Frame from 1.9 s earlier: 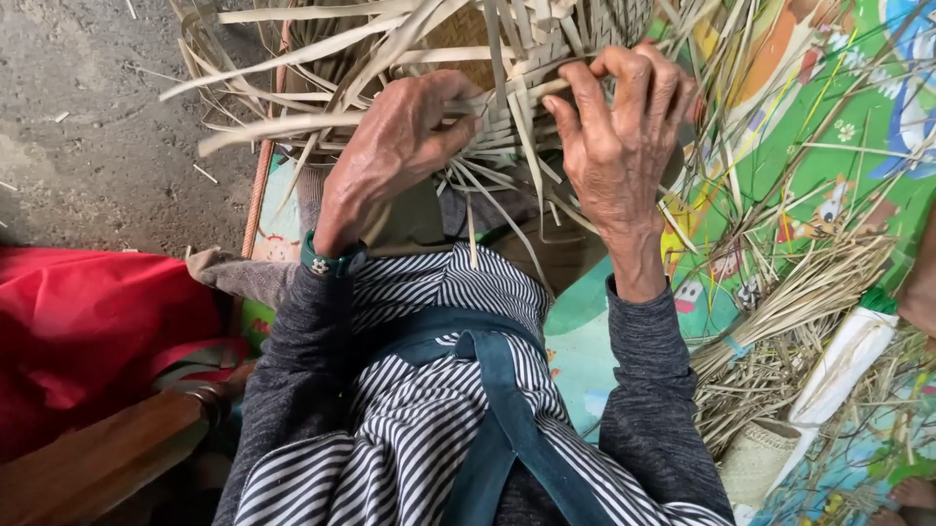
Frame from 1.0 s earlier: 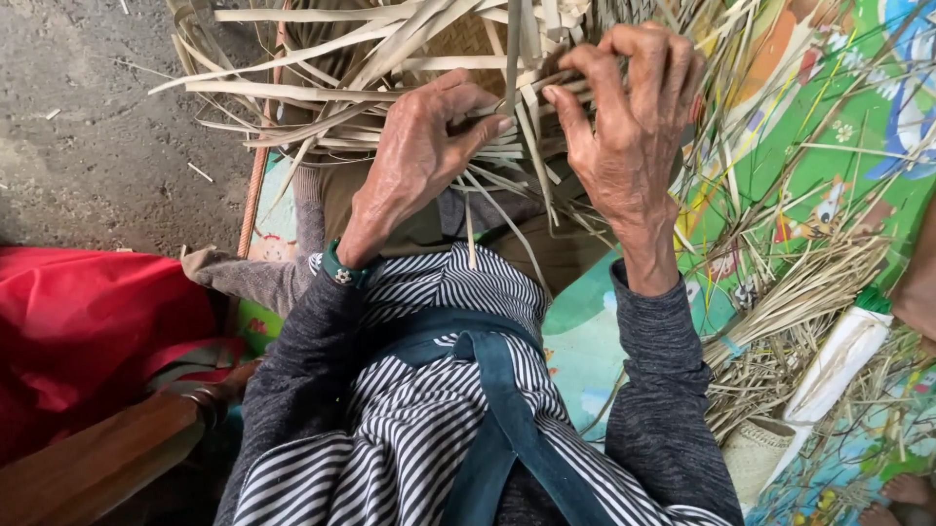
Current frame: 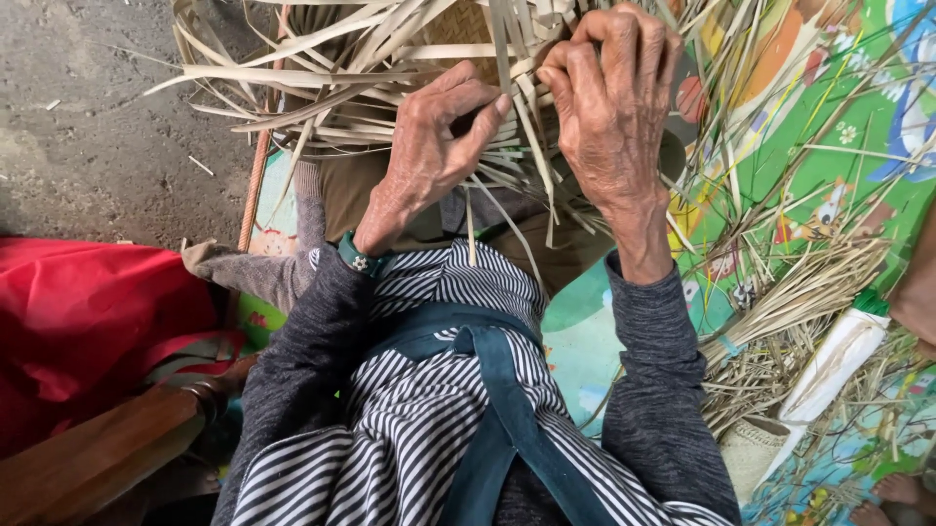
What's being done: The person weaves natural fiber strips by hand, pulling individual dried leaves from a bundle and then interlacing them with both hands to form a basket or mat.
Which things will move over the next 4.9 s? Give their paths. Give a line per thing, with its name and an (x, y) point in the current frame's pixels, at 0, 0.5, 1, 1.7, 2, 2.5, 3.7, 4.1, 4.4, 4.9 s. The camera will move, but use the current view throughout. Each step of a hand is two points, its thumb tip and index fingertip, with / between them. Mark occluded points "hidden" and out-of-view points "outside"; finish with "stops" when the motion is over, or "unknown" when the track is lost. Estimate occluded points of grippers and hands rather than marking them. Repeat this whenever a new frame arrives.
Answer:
partly woven dried-leaf basket: (494, 67) (489, 66) (489, 69) (492, 72) (486, 68) (504, 72) (509, 57) (513, 55) (518, 54) (506, 58)
left hand: (507, 105)/(499, 116) (477, 103)/(479, 106) (470, 107)/(473, 114) (490, 98)/(477, 112) (494, 95)/(483, 105) (504, 116)/(506, 108) (497, 122)/(503, 107) (493, 115)/(491, 94) (508, 121)/(487, 81) (497, 101)/(490, 105)
right hand: (534, 63)/(559, 61) (521, 74)/(514, 59) (488, 145)/(483, 137) (496, 152)/(486, 139) (579, 123)/(561, 102) (530, 104)/(542, 83) (504, 114)/(512, 85) (495, 146)/(514, 146) (394, 242)/(397, 227) (538, 110)/(530, 72)

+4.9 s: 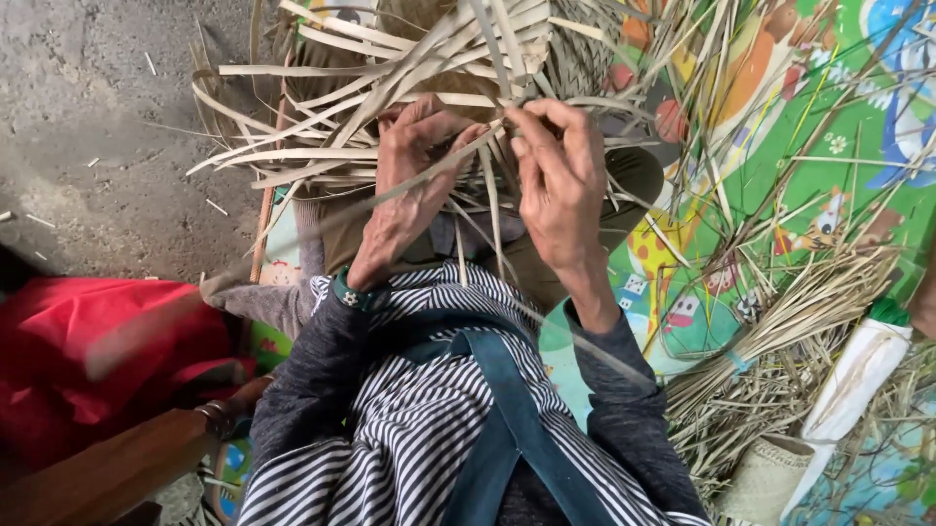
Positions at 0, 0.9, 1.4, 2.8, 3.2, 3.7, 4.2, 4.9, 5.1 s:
left hand: (483, 134)/(478, 138) (442, 128)/(469, 128) (477, 146)/(452, 170) (473, 167)/(468, 152) (477, 172)/(478, 149) (478, 163)/(477, 148) (482, 162)/(484, 132) (471, 163)/(475, 154) (469, 157)/(471, 155)
right hand: (521, 140)/(508, 107) (515, 146)/(493, 115) (511, 147)/(489, 119) (475, 95)/(451, 88) (465, 92)/(447, 86) (501, 98)/(525, 105) (527, 108)/(552, 120) (497, 130)/(493, 131) (502, 136)/(492, 134)

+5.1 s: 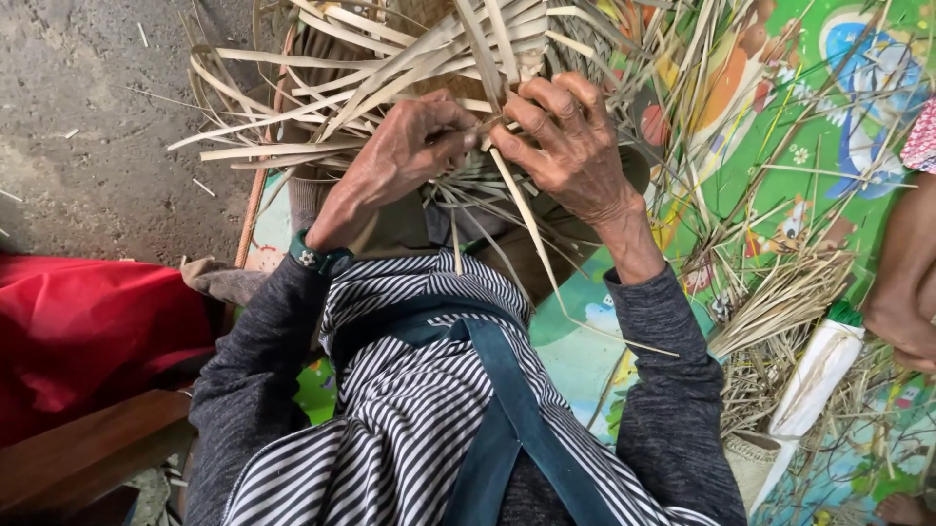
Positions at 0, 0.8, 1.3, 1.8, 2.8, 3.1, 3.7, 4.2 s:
left hand: (474, 146)/(475, 144) (487, 155)/(484, 138) (489, 155)/(484, 141) (492, 153)/(486, 140) (470, 160)/(473, 145) (476, 153)/(479, 141) (489, 147)/(479, 141) (494, 146)/(490, 132)
right hand: (507, 126)/(498, 124) (506, 118)/(516, 121) (511, 129)/(515, 127) (508, 121)/(505, 115) (503, 122)/(494, 121) (509, 121)/(497, 122) (501, 124)/(505, 121) (521, 103)/(531, 103)

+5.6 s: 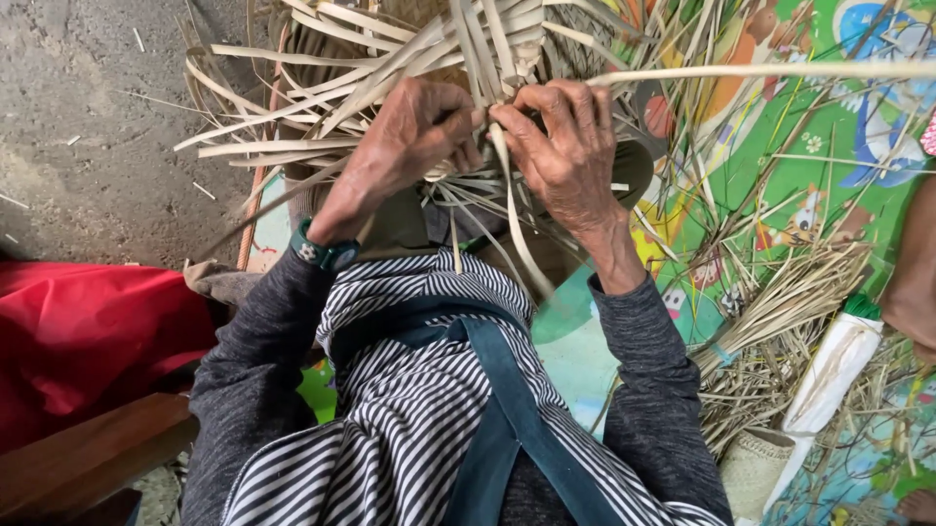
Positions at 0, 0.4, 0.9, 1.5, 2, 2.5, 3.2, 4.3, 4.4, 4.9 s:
left hand: (487, 123)/(474, 147) (474, 117)/(483, 122) (484, 140)/(480, 131) (479, 139)/(462, 158) (495, 119)/(462, 138) (488, 104)/(473, 115) (452, 133)/(471, 120) (487, 139)/(485, 136) (479, 143)/(482, 135) (482, 141)/(469, 59)
right hand: (500, 125)/(493, 107) (497, 121)/(499, 74) (492, 115)/(486, 108) (505, 195)/(502, 188) (509, 203)/(506, 192) (555, 296)/(525, 249) (480, 129)/(481, 130) (502, 147)/(505, 133) (485, 141)/(500, 133) (492, 134)/(483, 115)

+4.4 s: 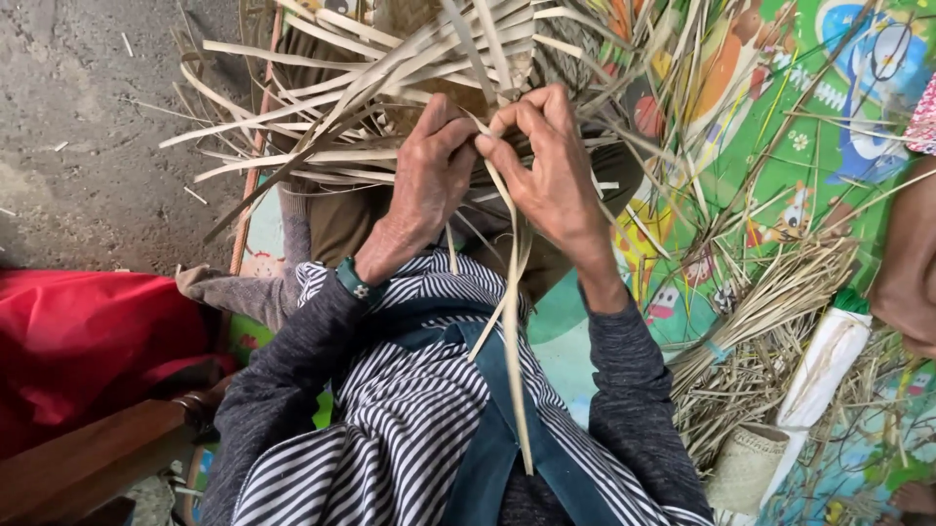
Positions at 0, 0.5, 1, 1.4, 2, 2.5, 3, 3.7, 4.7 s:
left hand: (475, 145)/(478, 137) (478, 143)/(464, 61) (457, 159)/(465, 62) (499, 130)/(456, 56) (375, 273)/(401, 269) (479, 123)/(477, 121) (472, 121)/(476, 132) (465, 145)/(470, 135) (471, 167)/(459, 101)
right hand: (481, 143)/(496, 135) (488, 136)/(479, 117) (484, 135)/(480, 139) (406, 330)/(411, 295) (503, 105)/(503, 93) (499, 108)/(502, 97) (482, 138)/(482, 131) (503, 74)/(467, 86) (518, 89)/(505, 84)

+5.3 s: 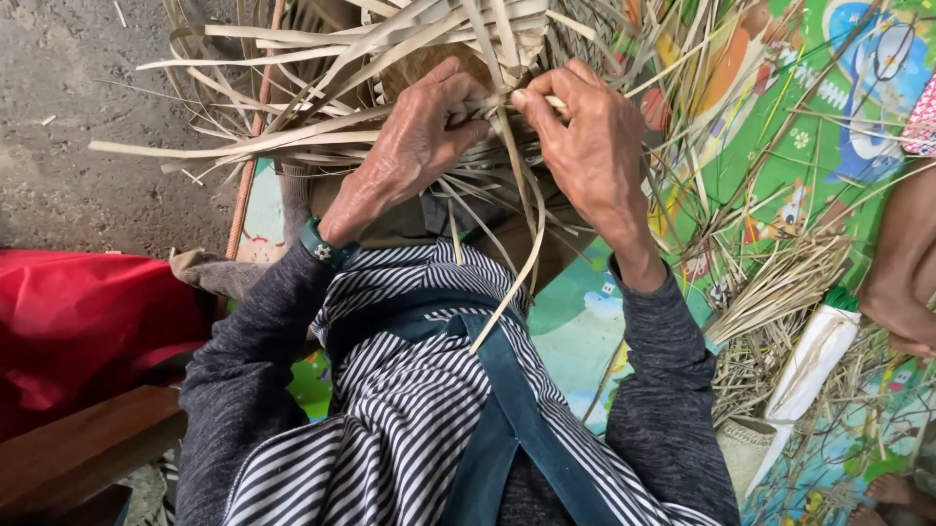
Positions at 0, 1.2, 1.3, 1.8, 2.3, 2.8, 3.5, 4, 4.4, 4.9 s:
left hand: (484, 131)/(482, 114) (492, 126)/(486, 109) (499, 127)/(488, 106) (494, 112)/(489, 118) (483, 95)/(461, 126) (494, 93)/(477, 115) (490, 124)/(489, 112) (497, 126)/(481, 143) (472, 102)/(480, 88) (477, 104)/(481, 96)
right hand: (521, 95)/(535, 107) (509, 95)/(522, 98) (511, 98)/(520, 100) (525, 88)/(541, 100) (534, 84)/(552, 75) (515, 131)/(505, 68) (495, 94)/(498, 87) (552, 9)/outside (488, 107)/(483, 53) (484, 99)/(505, 81)

